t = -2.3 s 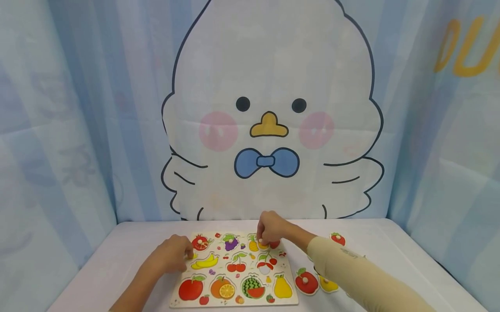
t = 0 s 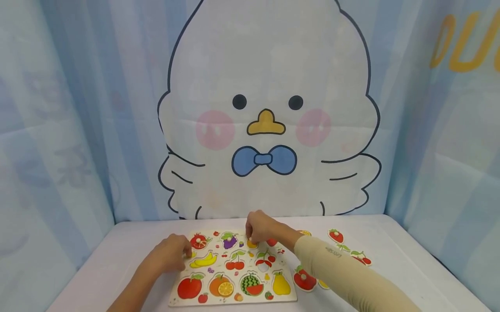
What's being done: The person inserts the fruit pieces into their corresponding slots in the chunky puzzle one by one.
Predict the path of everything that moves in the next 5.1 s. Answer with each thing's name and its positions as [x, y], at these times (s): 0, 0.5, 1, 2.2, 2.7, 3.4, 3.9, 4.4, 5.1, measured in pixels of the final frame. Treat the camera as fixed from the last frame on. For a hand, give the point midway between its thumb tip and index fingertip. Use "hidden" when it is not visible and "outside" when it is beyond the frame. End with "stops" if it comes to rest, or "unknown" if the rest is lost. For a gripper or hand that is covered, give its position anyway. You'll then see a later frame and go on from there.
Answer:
right hand: [249, 239] [250, 240] [248, 242] [256, 231] [271, 229] [296, 231] [315, 231] [331, 233] [334, 233]

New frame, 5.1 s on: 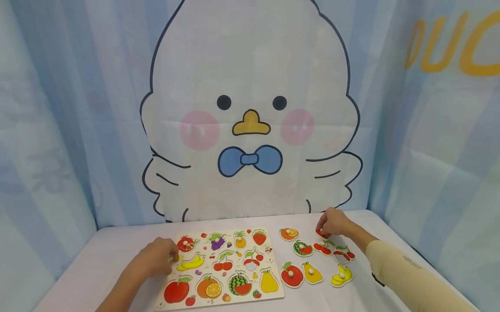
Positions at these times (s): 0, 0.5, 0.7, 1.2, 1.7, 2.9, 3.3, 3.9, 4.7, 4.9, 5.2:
strawberry puzzle piece: [323, 232] [323, 232] [322, 232] [323, 232] [322, 231] [306, 229] [301, 229] [288, 230] [272, 237] [270, 237] [265, 238]
right hand: [320, 230] [320, 230] [320, 230] [319, 230] [318, 229] [302, 225] [297, 225] [286, 226] [270, 233] [267, 234] [263, 235]

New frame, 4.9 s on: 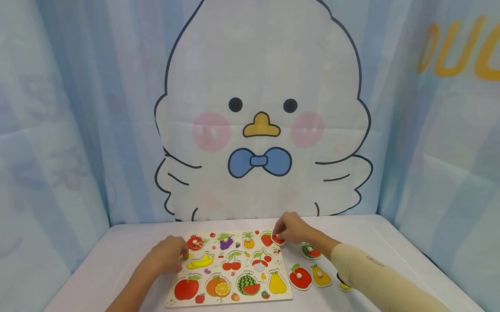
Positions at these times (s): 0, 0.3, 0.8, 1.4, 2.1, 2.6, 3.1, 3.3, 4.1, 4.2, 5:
strawberry puzzle piece: [278, 238] [273, 239] [268, 239] stops
right hand: [275, 235] [271, 236] [267, 236] [265, 236] [264, 237] [264, 237] [264, 237] [264, 237] [265, 233] [266, 231] [286, 229]

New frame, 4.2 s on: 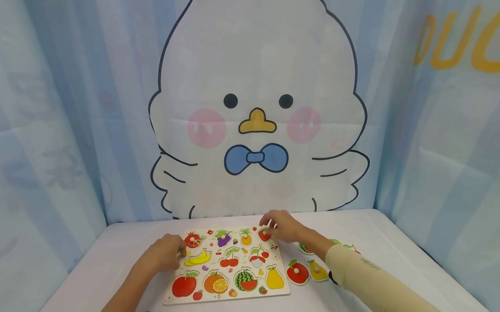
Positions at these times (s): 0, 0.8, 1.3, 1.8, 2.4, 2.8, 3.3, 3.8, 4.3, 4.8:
right hand: [264, 228] [284, 226] [292, 227] [300, 229] [309, 232] [318, 238] [330, 251] [343, 267] [346, 272] [346, 270]

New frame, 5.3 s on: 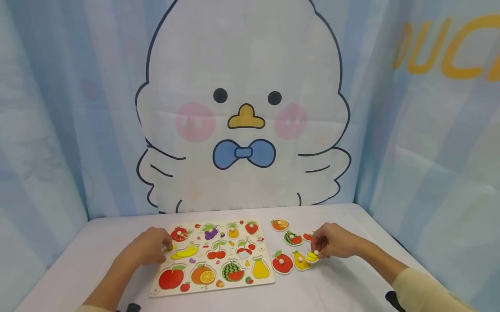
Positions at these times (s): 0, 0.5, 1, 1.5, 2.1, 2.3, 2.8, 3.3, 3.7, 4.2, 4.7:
banana puzzle piece: [314, 256] [291, 252] [268, 249] [248, 247] [227, 247] [222, 247] [209, 247] [195, 248] [185, 251] [181, 251] [181, 251]
right hand: [314, 252] [292, 249] [269, 245] [252, 244] [231, 244] [226, 243] [213, 244] [200, 245] [191, 247] [186, 247] [185, 249]

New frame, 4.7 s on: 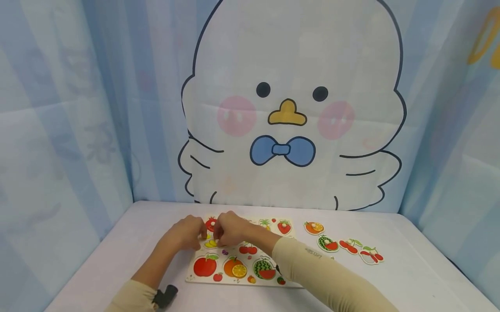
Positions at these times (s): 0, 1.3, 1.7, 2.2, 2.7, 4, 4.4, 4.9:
right hand: [219, 241] [222, 238] [234, 238] [258, 241] [284, 242] [327, 244] [340, 240] [345, 240]

